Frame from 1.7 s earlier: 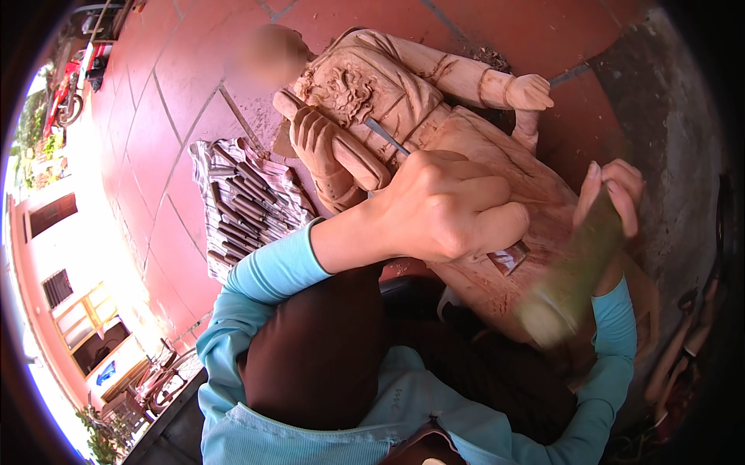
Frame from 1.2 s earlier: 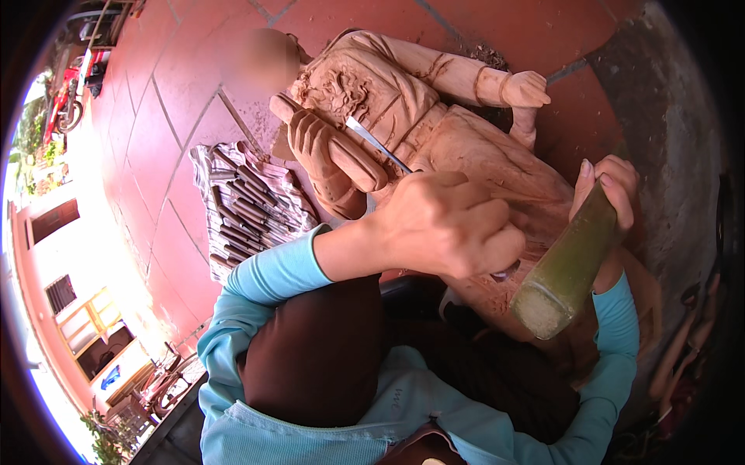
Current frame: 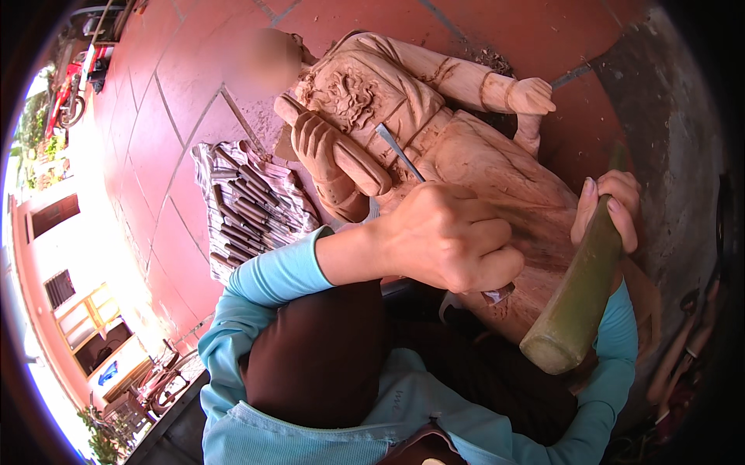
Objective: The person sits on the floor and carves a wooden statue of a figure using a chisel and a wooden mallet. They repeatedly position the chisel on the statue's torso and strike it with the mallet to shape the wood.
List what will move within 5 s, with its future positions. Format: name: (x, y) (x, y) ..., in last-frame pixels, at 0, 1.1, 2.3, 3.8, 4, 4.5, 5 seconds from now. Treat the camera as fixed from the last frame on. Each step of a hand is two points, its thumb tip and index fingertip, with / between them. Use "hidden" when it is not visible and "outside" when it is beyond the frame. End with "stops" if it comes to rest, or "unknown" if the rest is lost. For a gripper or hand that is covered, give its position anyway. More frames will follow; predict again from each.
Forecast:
metal carving chisel: (417, 174) (399, 159) (398, 178) (404, 163) (409, 159) (409, 146) (411, 149)
green tapered club mallet: (584, 279) (577, 288) (561, 280) (562, 293) (577, 301) (595, 281) (602, 281)
left hand: (514, 239)/(475, 253) (497, 231)/(459, 244) (477, 253)/(458, 259) (492, 245)/(459, 254) (495, 234)/(460, 243) (512, 208)/(476, 224) (514, 212)/(477, 227)
right hand: (590, 177)/(609, 202) (591, 177)/(608, 200) (585, 180)/(599, 204) (586, 187)/(597, 214) (588, 184)/(604, 211) (594, 170)/(615, 188) (594, 171)/(619, 187)

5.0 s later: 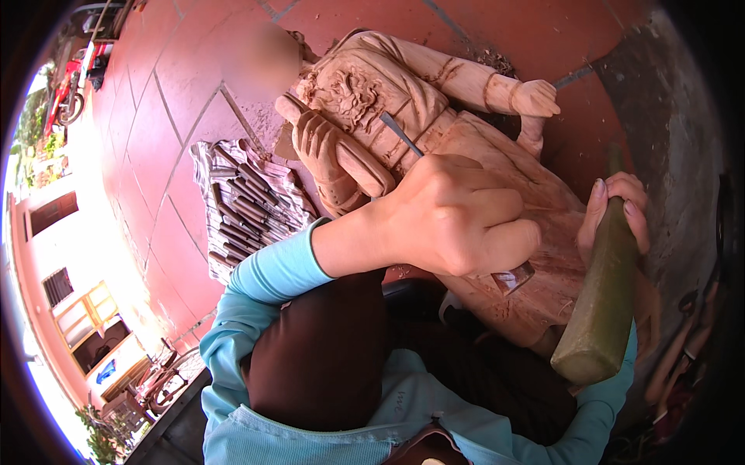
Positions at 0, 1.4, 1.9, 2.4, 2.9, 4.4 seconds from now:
metal carving chisel: (417, 150) (424, 133) (445, 151) (425, 138) (420, 136) (427, 133)
green tapered club mallet: (605, 285) (629, 234) (617, 244) (589, 252) (587, 252) (628, 249)
left hand: (520, 215)/(483, 230) (540, 190)/(536, 176) (534, 223)/(537, 214) (530, 229)/(521, 214) (527, 201)/(498, 213) (530, 205)/(535, 186)
right hand: (598, 175)/(624, 191) (599, 168)/(602, 184) (595, 168)/(605, 181) (600, 171)/(621, 174) (603, 171)/(625, 177) (604, 138)/(630, 157)

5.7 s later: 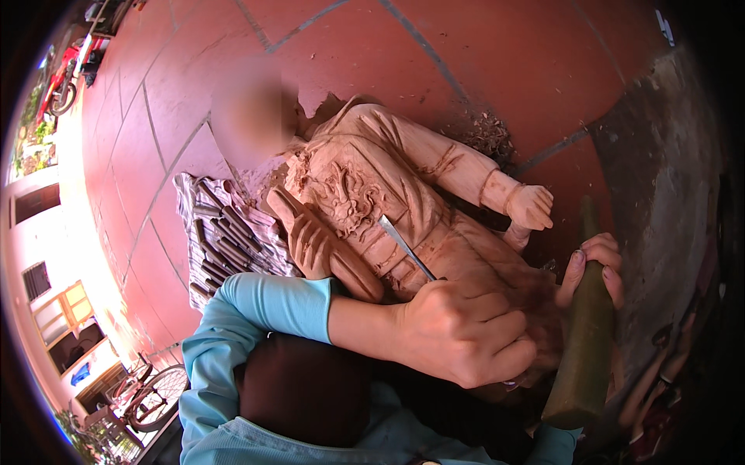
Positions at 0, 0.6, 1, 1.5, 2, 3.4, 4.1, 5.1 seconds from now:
metal carving chisel: (428, 273) (427, 236) (439, 250) (424, 255) (423, 246) (405, 262) (416, 271) (430, 268)
green tapered club mallet: (587, 335) (597, 326) (592, 326) (597, 342) (571, 330) (571, 337) (577, 332) (585, 337)
left hand: (499, 338)/(494, 337) (536, 264)/(531, 262) (524, 294)/(518, 295) (517, 307)/(502, 314) (513, 301)/(511, 293) (504, 321)/(467, 338) (497, 330)/(466, 346) (509, 325)/(484, 338)
right hand: (580, 248)/(606, 269) (581, 241)/(612, 258) (579, 233)/(609, 251) (583, 248)/(617, 266) (584, 234)/(610, 252) (577, 237)/(599, 265) (576, 234)/(602, 257) (577, 236)/(604, 259)

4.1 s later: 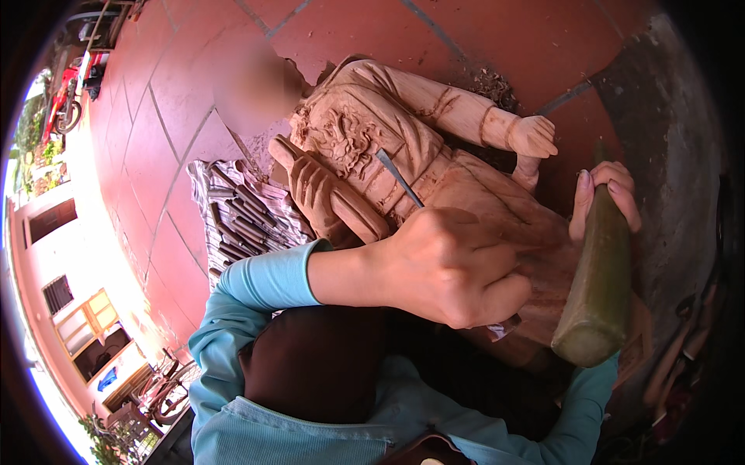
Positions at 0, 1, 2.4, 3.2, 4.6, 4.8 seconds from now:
metal carving chisel: (417, 201) (431, 200) (423, 166) (419, 142) (419, 174) (413, 175)
green tapered club mallet: (600, 273) (609, 279) (592, 257) (621, 150) (601, 277) (625, 279)
left hand: (511, 264)/(477, 281) (523, 261)/(496, 272) (530, 216)/(524, 212) (546, 166)/(538, 141) (528, 233)/(497, 248) (512, 244)/(494, 246)
right hand: (585, 168)/(614, 183) (587, 171)/(617, 185) (587, 162)/(614, 171) (582, 158)/(598, 139) (599, 167)/(625, 184) (596, 169)/(630, 194)

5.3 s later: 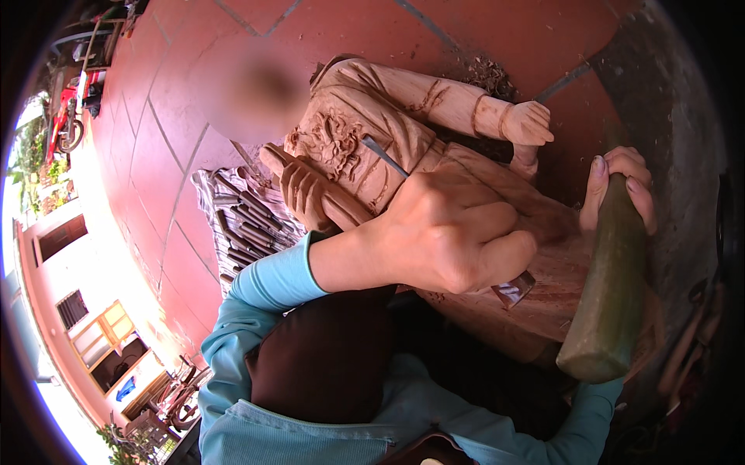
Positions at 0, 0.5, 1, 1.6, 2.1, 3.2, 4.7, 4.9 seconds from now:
metal carving chisel: (403, 172) (411, 190) (400, 163) (405, 166) (408, 163) (415, 137) (235, 217) (361, 209)
green tapered club mallet: (611, 273) (584, 263) (589, 260) (622, 275) (593, 269) (648, 218) (638, 185) (640, 190)
left hand: (500, 239)/(488, 238) (514, 248)/(487, 259) (524, 224)/(488, 242) (522, 231)/(499, 233) (521, 231)/(511, 224) (526, 176)/(542, 158) (391, 220)/(370, 173) (451, 281)/(441, 270)
right hand: (596, 154)/(629, 180) (587, 146)/(613, 164) (594, 150)/(625, 163) (599, 156)/(632, 181) (594, 150)/(622, 177) (593, 137)/(601, 140) stops

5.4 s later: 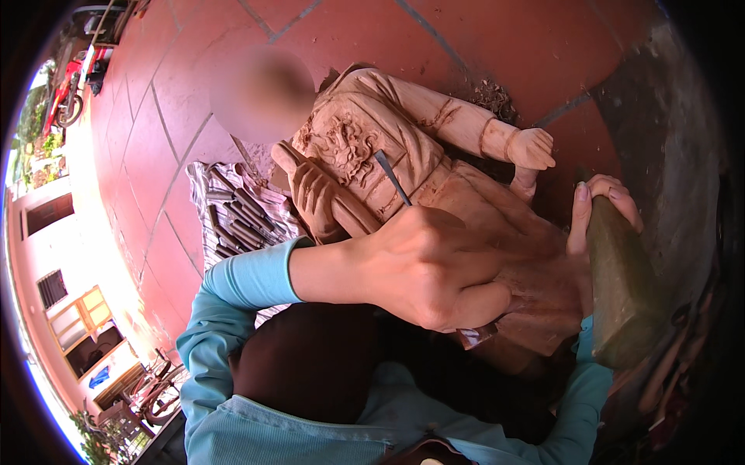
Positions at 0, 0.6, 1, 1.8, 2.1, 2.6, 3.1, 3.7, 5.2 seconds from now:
metal carving chisel: (406, 200) (390, 200) (391, 203) (395, 211) (391, 188) (391, 200) (391, 184) (413, 187) (396, 220)
green tapered club mallet: (619, 277) (555, 335) (549, 323) (545, 319) (536, 317) (544, 306) (558, 310) (567, 304) (557, 312)
left hand: (500, 291)/(446, 290) (465, 296)/(419, 297) (459, 297)/(415, 296) (460, 305)/(431, 304) (468, 290)/(419, 292) (469, 294)/(435, 296) (473, 282)/(433, 286) (496, 264)/(472, 267) (459, 301)/(454, 298)
right hand: (581, 183)/(607, 185) (572, 217)/(585, 256) (570, 215)/(572, 255) (569, 212)/(575, 244) (575, 213)/(579, 241) (569, 199)/(578, 227) (569, 200)/(586, 224) (568, 193)/(589, 211) (564, 198)/(584, 221)

